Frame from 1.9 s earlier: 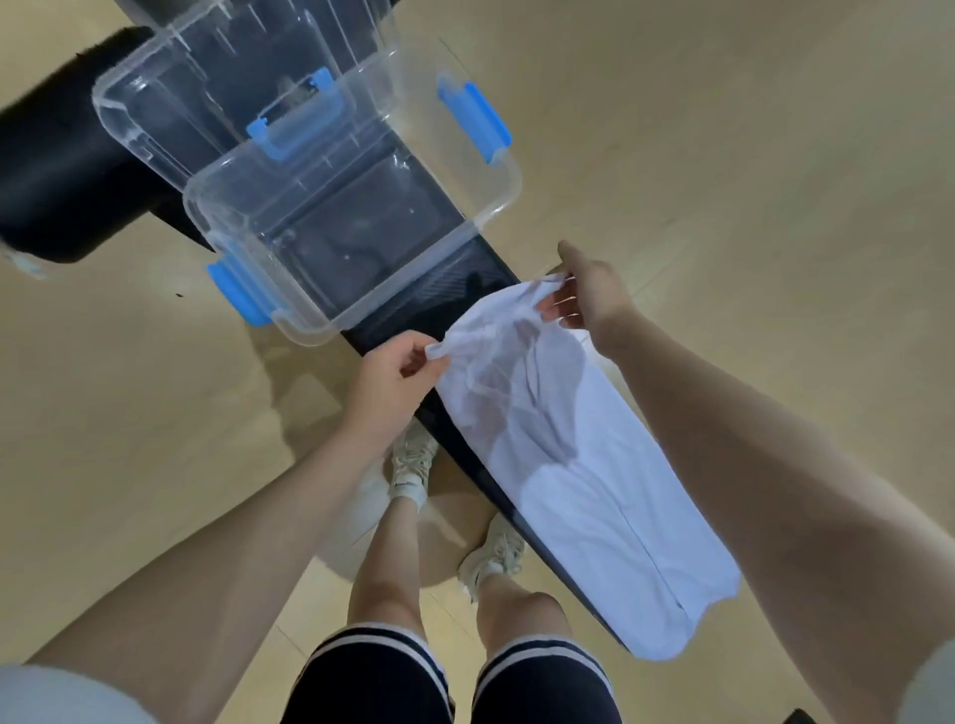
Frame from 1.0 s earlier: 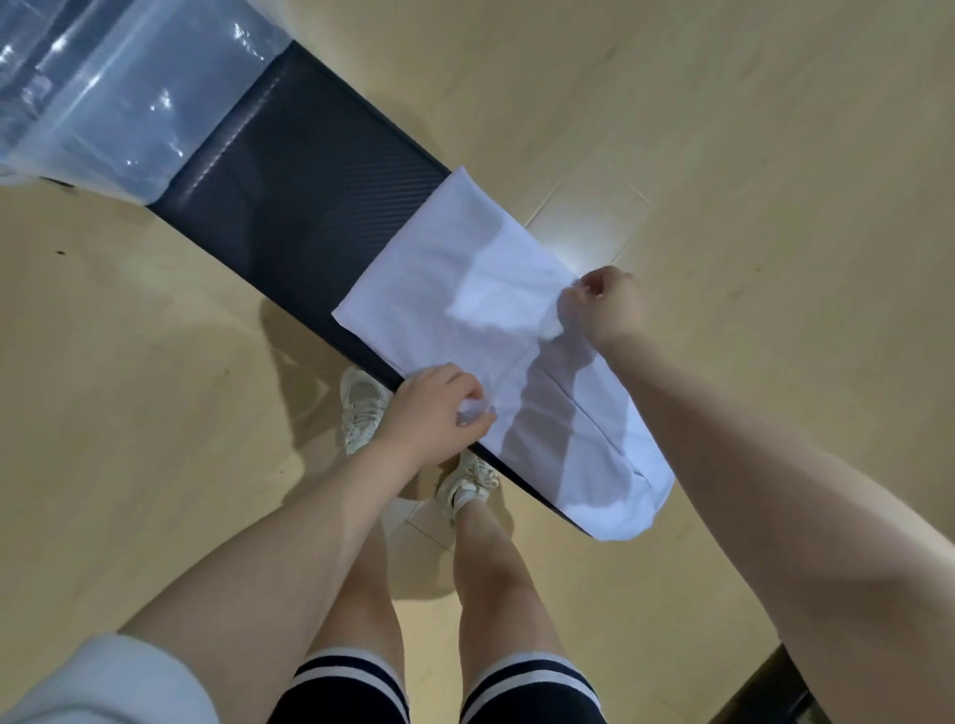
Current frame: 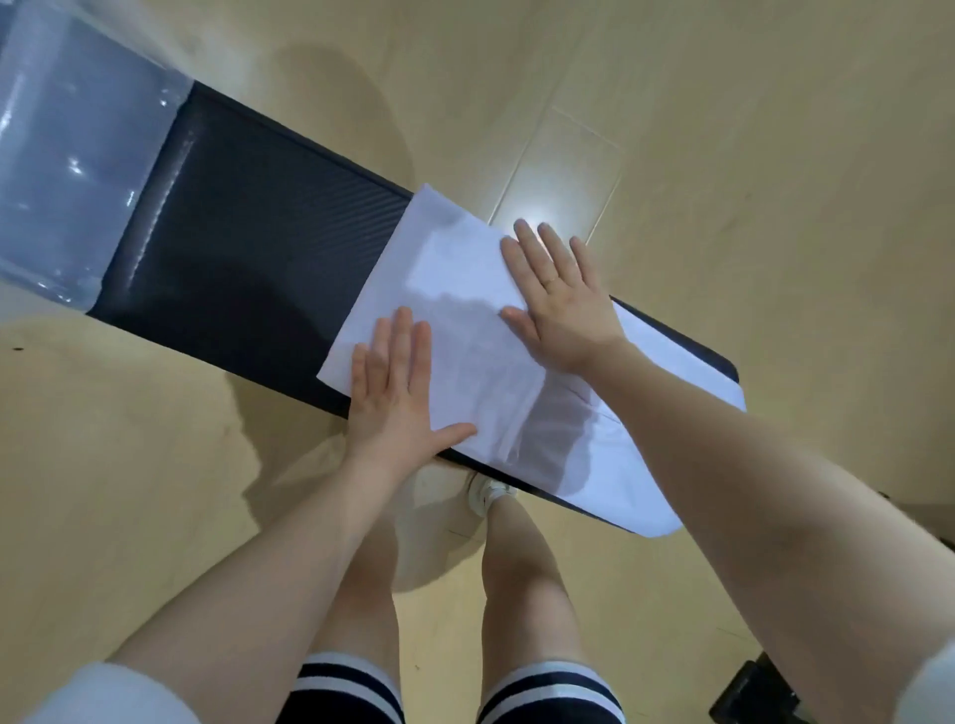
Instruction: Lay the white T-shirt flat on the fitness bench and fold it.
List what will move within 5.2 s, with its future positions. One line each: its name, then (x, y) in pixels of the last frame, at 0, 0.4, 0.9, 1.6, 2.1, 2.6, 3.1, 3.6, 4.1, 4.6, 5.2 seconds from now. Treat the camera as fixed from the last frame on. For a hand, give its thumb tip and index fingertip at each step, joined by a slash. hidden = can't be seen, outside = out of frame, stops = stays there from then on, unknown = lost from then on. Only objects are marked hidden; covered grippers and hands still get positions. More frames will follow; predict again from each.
white T-shirt: (507, 366) (531, 355) (542, 367) (567, 408) (556, 417) (489, 357) (484, 358) (474, 354) (458, 350) (462, 344) (462, 337)
left hand: (472, 427)/(419, 319) (513, 463)/(551, 401) (644, 537)/(643, 545) (666, 517)/(665, 505) (616, 502)/(608, 489) (529, 418)/(486, 424) (452, 413)/(453, 413) (395, 384)/(396, 388) (359, 364)/(344, 332) (466, 401)/(385, 320) (484, 434)/(402, 418)
right hand: (506, 307)/(512, 246) (687, 395)/(718, 355) (737, 414)/(723, 410) (768, 442)/(763, 440) (736, 356)/(743, 368) (568, 299)/(550, 281) (537, 279)/(559, 290) (488, 238)/(496, 250) (434, 215)/(445, 170) (444, 282)/(430, 226) (589, 332)/(602, 273)

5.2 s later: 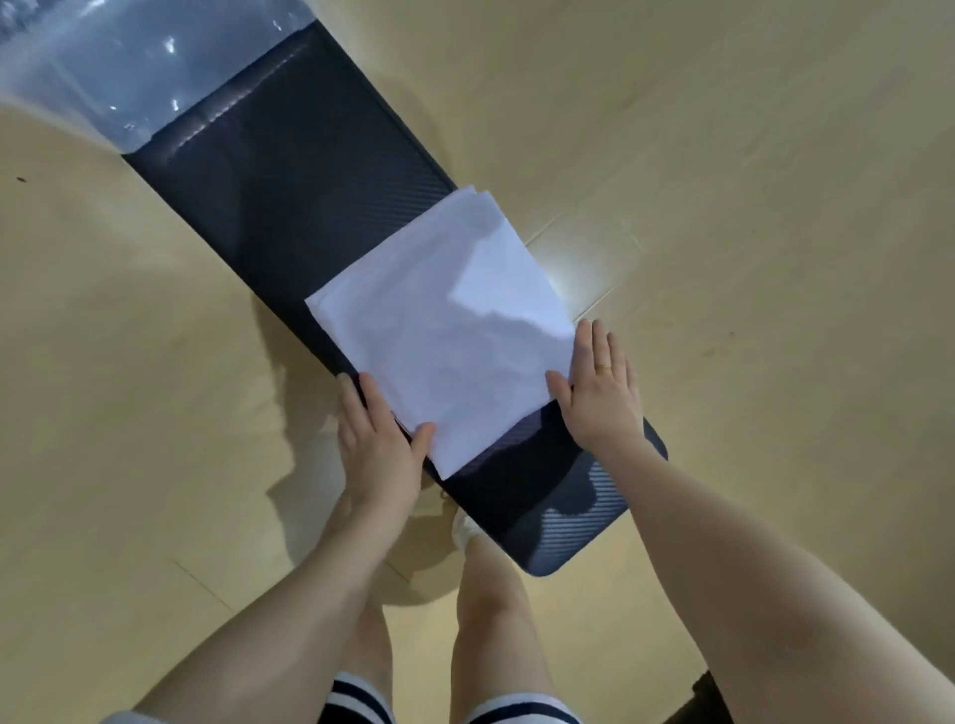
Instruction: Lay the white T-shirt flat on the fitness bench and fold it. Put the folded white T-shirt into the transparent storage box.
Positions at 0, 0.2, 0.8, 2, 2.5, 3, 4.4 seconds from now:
white T-shirt: (445, 325) (456, 336) (462, 367) (399, 259) (398, 269) (442, 280) hidden
left hand: (428, 420)/(360, 375) (432, 428)/(425, 443) (445, 459)/(446, 470) (343, 279)/(329, 248) (412, 336)/(371, 266) (390, 351)/(388, 315) outside
right hand: (556, 367)/(585, 323) (579, 353)/(590, 339) (578, 374)/(589, 385) (497, 208)/(515, 197) (443, 277)/(449, 233) (492, 324)/(524, 310) outside

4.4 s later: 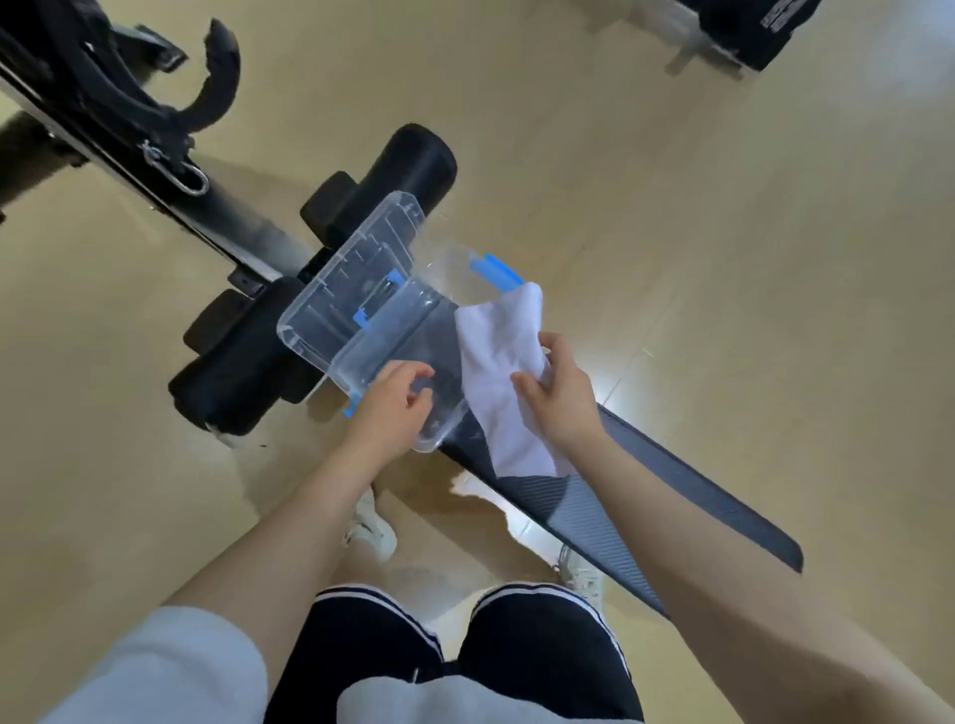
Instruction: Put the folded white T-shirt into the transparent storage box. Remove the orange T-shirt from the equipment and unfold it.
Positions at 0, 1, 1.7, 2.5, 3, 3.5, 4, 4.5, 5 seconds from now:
white T-shirt: (504, 381) (446, 365) (452, 352) (446, 343) stops
left hand: (425, 386)/(432, 370) (379, 323)/(400, 315) (380, 323)/(400, 309) (704, 667)/(756, 657) outside unknown
right hand: (522, 371)/(533, 340) (456, 362)/(486, 358) (424, 345)/(461, 334) outside outside unknown

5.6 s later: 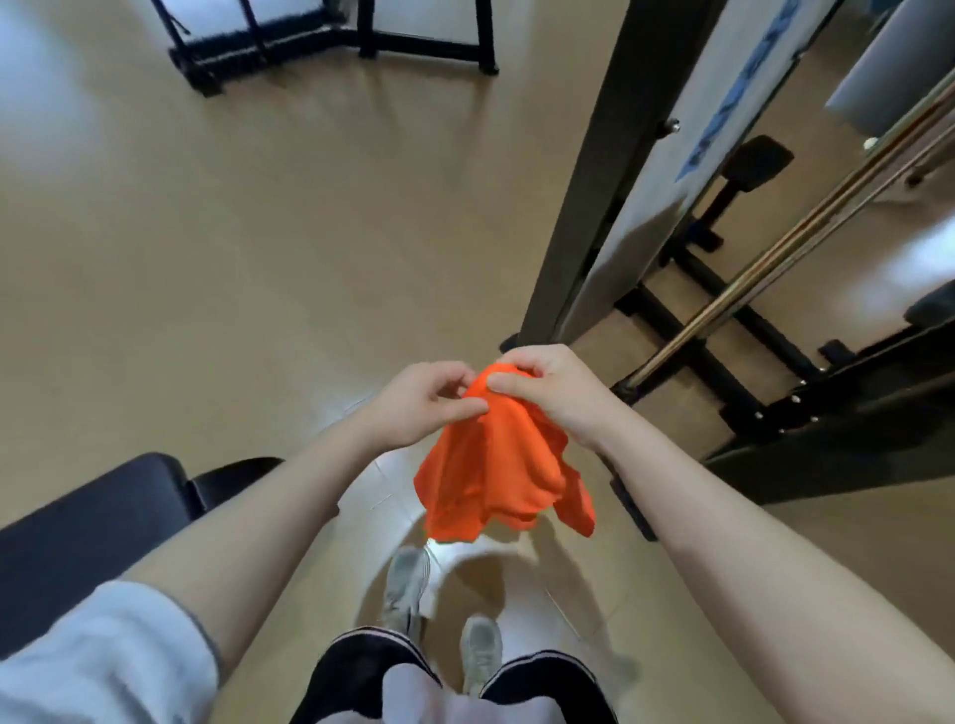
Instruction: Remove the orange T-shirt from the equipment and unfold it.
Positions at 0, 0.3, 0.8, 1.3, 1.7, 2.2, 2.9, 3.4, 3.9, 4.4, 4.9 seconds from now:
orange T-shirt: (497, 455) (435, 522) (256, 630) outside outside outside outside outside outside outside outside
left hand: (492, 406)/(487, 396) (424, 493)/(417, 504) (156, 479)/(160, 496) outside outside outside outside outside outside outside outside
right hand: (483, 379)/(485, 387) (440, 371)/(439, 389) (329, 552)/(325, 532) (223, 617)/(213, 622) (115, 644)/(93, 678) (16, 671)/outside outside outside outside outside outside

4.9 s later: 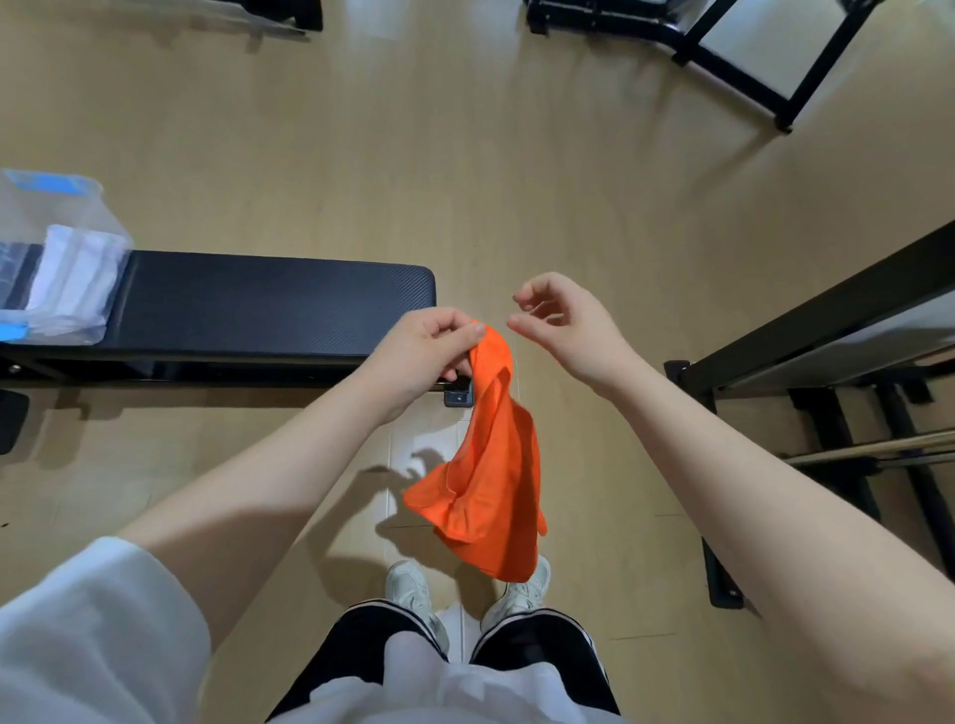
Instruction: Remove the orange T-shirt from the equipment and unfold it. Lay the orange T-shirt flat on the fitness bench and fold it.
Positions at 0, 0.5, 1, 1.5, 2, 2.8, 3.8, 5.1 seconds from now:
orange T-shirt: (489, 463) (456, 393) (414, 372) (351, 421) (366, 399) (377, 409) (581, 234) (239, 281)
left hand: (482, 326)/(482, 344) (455, 257)/(464, 271) (332, 249)/(355, 261) (293, 313)/(300, 312) (287, 340)/(303, 321) (357, 293)/(373, 306) (478, 215)/(485, 213) (112, 346)/(112, 347)
right hand: (508, 317)/(516, 306) (464, 352)/(461, 327) (457, 392)/(461, 399) (413, 393)/(393, 376) (426, 354)/(410, 352) (398, 313)/(417, 349) (571, 158)/(566, 152) (174, 232)/(167, 230)

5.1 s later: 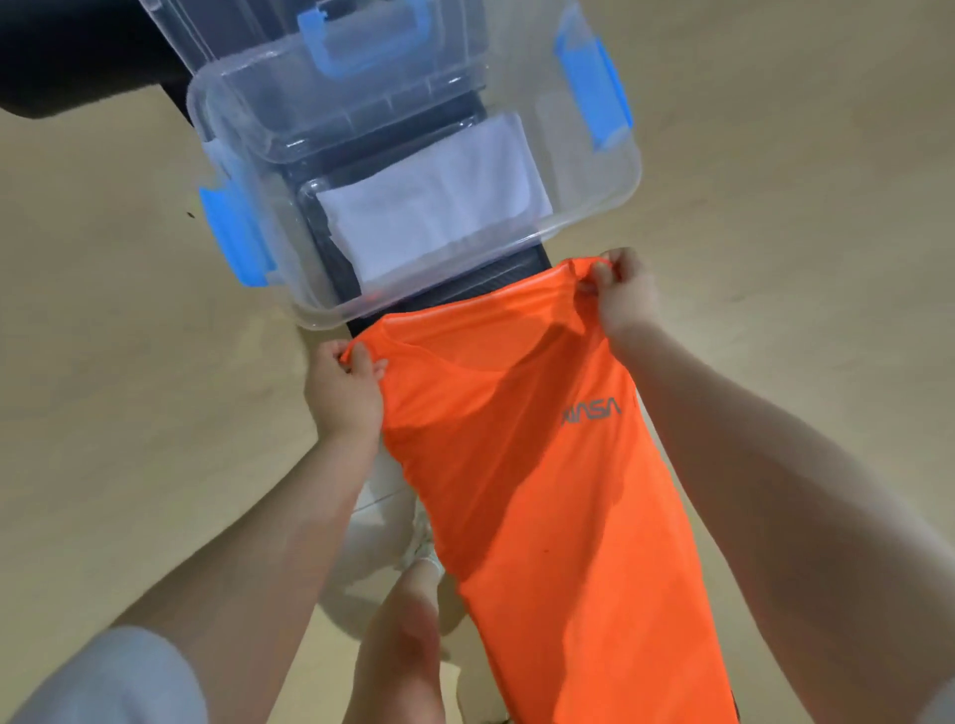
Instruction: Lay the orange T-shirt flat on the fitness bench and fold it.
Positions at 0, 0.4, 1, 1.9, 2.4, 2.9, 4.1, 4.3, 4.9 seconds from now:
orange T-shirt: (552, 500) (551, 514) (554, 501) (572, 536) (547, 514) (535, 485) (548, 527) stops
left hand: (352, 344)/(352, 343) (478, 426)/(447, 372) (644, 629)/(667, 543) (586, 471)/(557, 409) (441, 386)/(418, 378) (389, 376)/(372, 354) (475, 639)/(511, 578) (416, 644)/(435, 579) (398, 504)/(422, 468)
right hand: (600, 268)/(597, 271) (632, 330)/(645, 289) (700, 676)/(702, 648) (690, 513)/(670, 493) (557, 359)/(545, 342) (558, 272)/(559, 281) outside outside (411, 634)/(453, 606)

